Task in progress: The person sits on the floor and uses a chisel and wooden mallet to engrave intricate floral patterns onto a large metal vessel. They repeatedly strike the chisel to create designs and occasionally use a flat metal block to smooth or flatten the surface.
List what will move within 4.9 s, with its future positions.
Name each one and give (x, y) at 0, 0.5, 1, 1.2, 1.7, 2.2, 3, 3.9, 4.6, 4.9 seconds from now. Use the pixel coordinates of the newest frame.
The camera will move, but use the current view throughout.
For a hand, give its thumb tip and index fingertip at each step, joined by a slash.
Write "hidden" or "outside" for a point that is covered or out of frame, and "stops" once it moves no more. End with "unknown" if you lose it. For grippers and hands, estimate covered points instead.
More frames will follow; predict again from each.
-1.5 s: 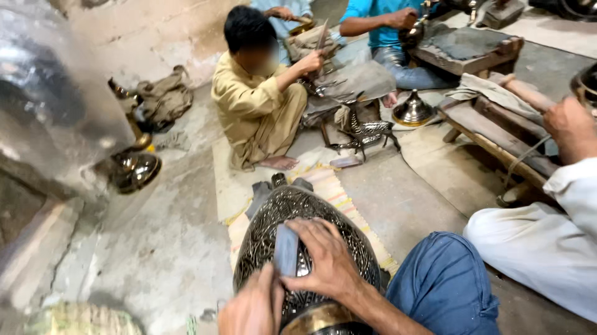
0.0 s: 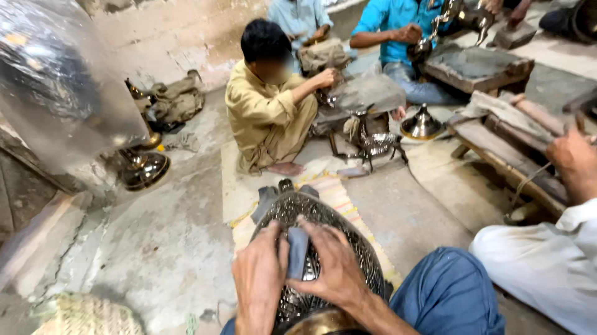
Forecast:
grey rectangular sharpening block: (297, 252) (216, 331) hidden hidden hidden hidden hidden hidden hidden hidden
wooden mallet stick: hidden hidden hidden hidden (365, 219) (390, 263) (333, 254) (329, 252) (339, 245) (327, 260)
small metal chisel: (280, 240) hidden hidden hidden (255, 323) (262, 302) (279, 304) hidden hidden hidden
left hand: (288, 239)/(281, 227) outside unknown
right hand: (288, 283)/(303, 218) (291, 321)/(278, 284) (368, 263)/(373, 256) (363, 280)/(367, 274) (365, 238)/(374, 233) (383, 281)/(390, 266) (348, 274)/(338, 240) (327, 265)/(293, 245) (330, 264)/(307, 246) (324, 262)/(307, 244)

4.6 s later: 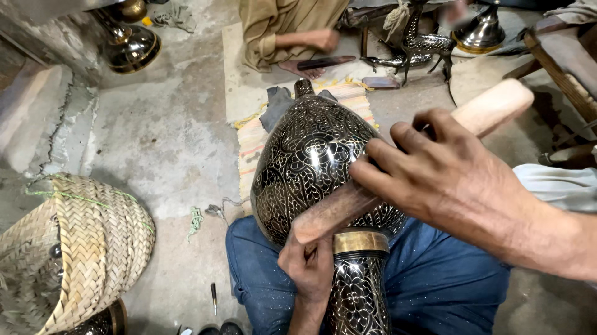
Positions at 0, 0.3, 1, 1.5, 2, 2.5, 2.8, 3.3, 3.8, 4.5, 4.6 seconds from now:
wooden mallet stick: (410, 163) (394, 179) (394, 177) (414, 165) (403, 154) (371, 162) (400, 154) (403, 163) (388, 179) (388, 139) (384, 149)
left hand: (325, 228)/(316, 220) (324, 231)/(314, 218) (323, 229)/(314, 219) (323, 226)/(319, 217) (324, 220)/(315, 209) (326, 219)/(317, 206) (323, 219)/(316, 212) (323, 217)/(316, 209) (321, 218)/(318, 208) (329, 209)/(317, 197) (328, 210)/(318, 200)
right hand: (390, 184)/(368, 159) (385, 180)/(373, 157) (390, 181)/(375, 155) (392, 186)/(377, 157) (394, 164)/(375, 141) (368, 171)/(355, 144) (379, 177)/(361, 147) (390, 173)/(371, 150) (393, 176)/(377, 153) (371, 150)/(359, 124) (378, 151)/(362, 133)

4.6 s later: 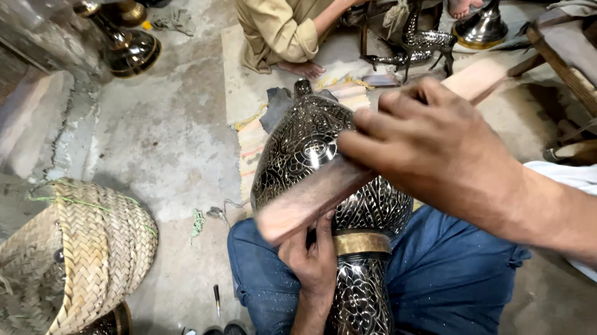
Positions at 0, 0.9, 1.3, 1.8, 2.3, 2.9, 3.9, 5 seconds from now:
wooden mallet stick: (381, 152) (387, 161) (390, 145) (361, 148) (407, 140) (404, 146) (417, 259) hidden
small metal chisel: hidden hidden hidden (309, 193) (313, 210) hidden hidden (230, 296)
left hand: (326, 213)/(315, 203) (322, 214)/(317, 206) (324, 204)/(319, 196) (326, 200)/(315, 186) (326, 200)/(320, 189) (328, 199)/(325, 189) (223, 296)/(212, 275) (335, 183)/(302, 165)
right hand: (374, 154)/(357, 137) (388, 174)/(367, 143) (381, 160)/(366, 128) (379, 159)/(367, 124) (382, 162)/(370, 126) (393, 162)/(378, 126) (428, 274)/(442, 263) (325, 209)/(336, 144)

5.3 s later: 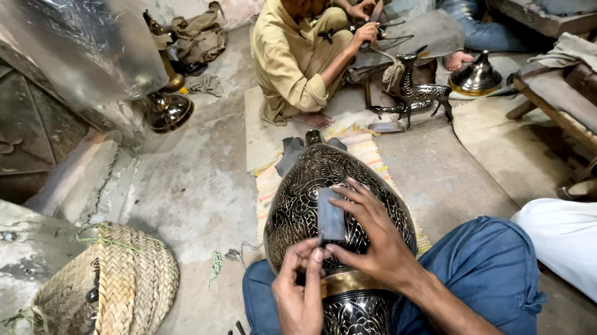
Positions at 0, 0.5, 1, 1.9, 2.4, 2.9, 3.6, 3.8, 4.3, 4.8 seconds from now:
small metal chisel: (319, 244) (378, 258) (388, 262) (385, 260) (383, 260) (381, 260) (313, 241) (312, 232) (319, 219) (321, 220)
left hand: (317, 252)/(317, 238) (375, 267)/(380, 259) (384, 269)/(388, 259) (380, 269)/(381, 259) (376, 270)/(378, 260) (376, 270)/(377, 260) (311, 254)/(307, 239) (310, 242)/(306, 227) (314, 231)/(320, 212) (314, 236)/(321, 213)
right hand: (333, 251)/(335, 204) (390, 260)/(380, 254) (401, 263)/(391, 256) (396, 261)/(385, 252) (396, 261)/(384, 252) (394, 261)/(383, 252) (353, 230)/(330, 199) (340, 236)/(334, 187) (327, 238)/(336, 185) (326, 240)/(336, 187)

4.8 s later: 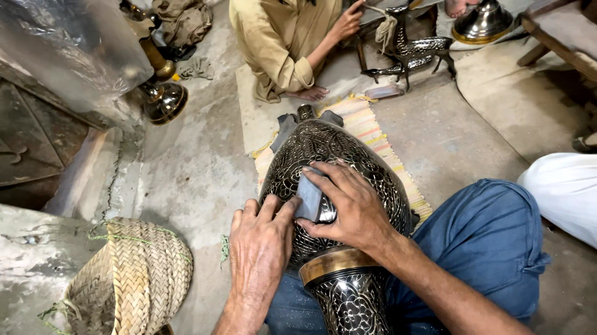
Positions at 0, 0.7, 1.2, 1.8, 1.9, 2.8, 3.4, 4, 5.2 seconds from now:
grey rectangular sharpening block: (309, 195) (310, 193) (309, 196) (312, 192) (312, 193) (314, 188) stops

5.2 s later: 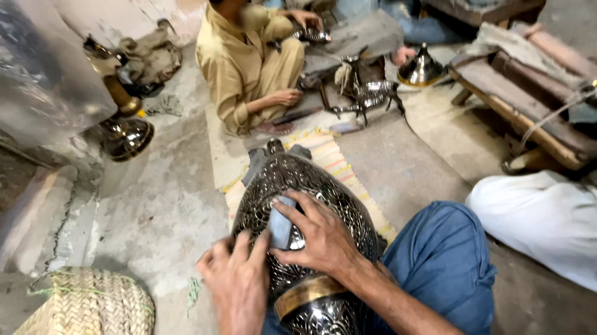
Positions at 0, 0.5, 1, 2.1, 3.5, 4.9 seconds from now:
left hand: (255, 258)/(263, 230) (254, 256)/(262, 228) (255, 256)/(262, 229) (256, 249)/(264, 221) (253, 261)/(260, 240) (259, 247)/(265, 219)

